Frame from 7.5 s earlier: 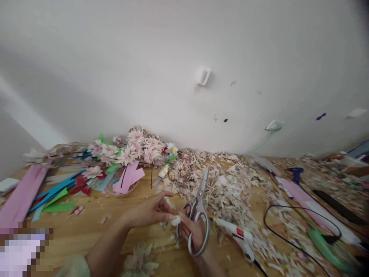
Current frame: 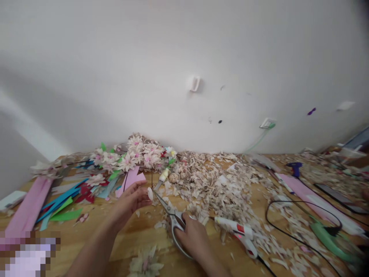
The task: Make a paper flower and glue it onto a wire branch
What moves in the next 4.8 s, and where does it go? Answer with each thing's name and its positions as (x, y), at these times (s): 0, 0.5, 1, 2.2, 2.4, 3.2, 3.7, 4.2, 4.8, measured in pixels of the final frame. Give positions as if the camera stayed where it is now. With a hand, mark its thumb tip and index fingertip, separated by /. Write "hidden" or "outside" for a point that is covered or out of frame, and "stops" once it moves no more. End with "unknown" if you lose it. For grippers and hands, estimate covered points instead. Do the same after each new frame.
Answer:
silver scissors: (172, 215) (170, 220) (169, 219) (168, 225) stops
white hot glue gun: (237, 229) (237, 229) (237, 229) (237, 229) (237, 229) (237, 229) (232, 230) (196, 231) (181, 240)
small paper petal: (150, 194) (133, 227) (138, 239) (143, 259) (145, 247) (150, 244) (143, 240) (141, 233) (142, 233)
left hand: (150, 189)/(149, 182) (136, 221)/(134, 210) (139, 234)/(139, 220) (147, 258)/(149, 223) (145, 248)/(148, 222) (149, 248)/(144, 217) (142, 245)/(140, 212) (138, 240)/(137, 213) (138, 240)/(136, 215)
right hand: (180, 227)/(180, 224) (175, 229)/(180, 221) (175, 227)/(178, 221) (143, 250)/(149, 235) (148, 243)/(154, 233) (246, 248)/(259, 247) (225, 235)/(226, 230) (184, 238)/(187, 235) (170, 250)/(174, 242)

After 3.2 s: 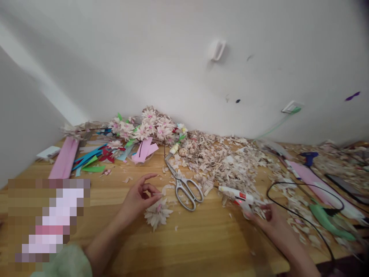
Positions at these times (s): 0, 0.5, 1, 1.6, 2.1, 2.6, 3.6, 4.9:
white hot glue gun: (239, 196) (233, 195) (203, 188) (190, 193) (189, 193) (189, 193) (221, 189) (224, 190)
small paper petal: (163, 193) (157, 190) (155, 185) (156, 185) (155, 186) (155, 186) (156, 187) hidden
left hand: (163, 195)/(157, 175) (157, 191)/(154, 171) (154, 188)/(151, 172) (153, 189)/(150, 173) (153, 189)/(151, 174) (154, 189)/(151, 173) (154, 190)/(151, 174) (148, 192)/(149, 175)
right hand: (244, 209)/(255, 210) (226, 198)/(226, 196) (192, 192)/(194, 192) (179, 199)/(182, 196) (178, 200)/(182, 197) (178, 200)/(181, 198) (213, 191)/(213, 189) (161, 204)/(159, 204)

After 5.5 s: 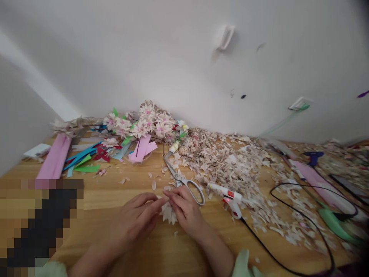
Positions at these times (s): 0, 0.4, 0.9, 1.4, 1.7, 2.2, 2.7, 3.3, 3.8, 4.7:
pale pink paper flower: (168, 210) (168, 211) (167, 210) (168, 209) (168, 210) (168, 211) (168, 212) (168, 212) (168, 215) (166, 217)
small paper petal: hidden hidden (155, 204) (159, 207) (160, 208) (160, 210) (161, 213) (160, 211) (161, 215) hidden
left hand: (154, 211)/(166, 198) (155, 213)/(168, 199) (153, 215)/(164, 194) (153, 212)/(161, 194) (155, 215)/(160, 194) (156, 216)/(163, 196) (154, 217)/(162, 193) (154, 216)/(162, 199) (158, 218)/(162, 194) (156, 214)/(158, 184)
right hand: (172, 201)/(161, 192) (171, 201)/(160, 192) (172, 201)/(162, 191) (173, 200)/(163, 190) (173, 200)/(164, 192) (172, 200)/(164, 191) (171, 199)/(165, 191) (171, 199)/(165, 192) (169, 200)/(166, 200) (166, 204)/(162, 205)

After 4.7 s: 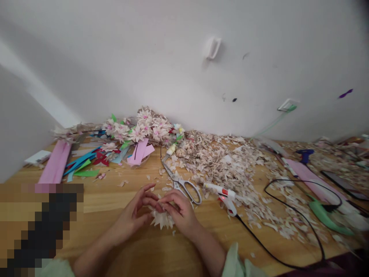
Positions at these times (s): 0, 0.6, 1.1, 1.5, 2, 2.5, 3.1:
pale pink paper flower: (163, 215) (164, 211) (167, 204) (166, 205) (164, 205) (155, 218) (157, 218)
left hand: (154, 213)/(156, 185) (146, 217)/(153, 184) (146, 209)/(147, 179) (146, 205)/(150, 177) (133, 187)/(134, 171) (146, 194)/(151, 176) (153, 189)/(150, 175)
right hand: (163, 203)/(159, 204) (167, 201)/(161, 201) (171, 191)/(169, 191) (166, 194)/(167, 191) (169, 197)/(165, 197) (156, 216)/(151, 212) (173, 192)/(174, 190)

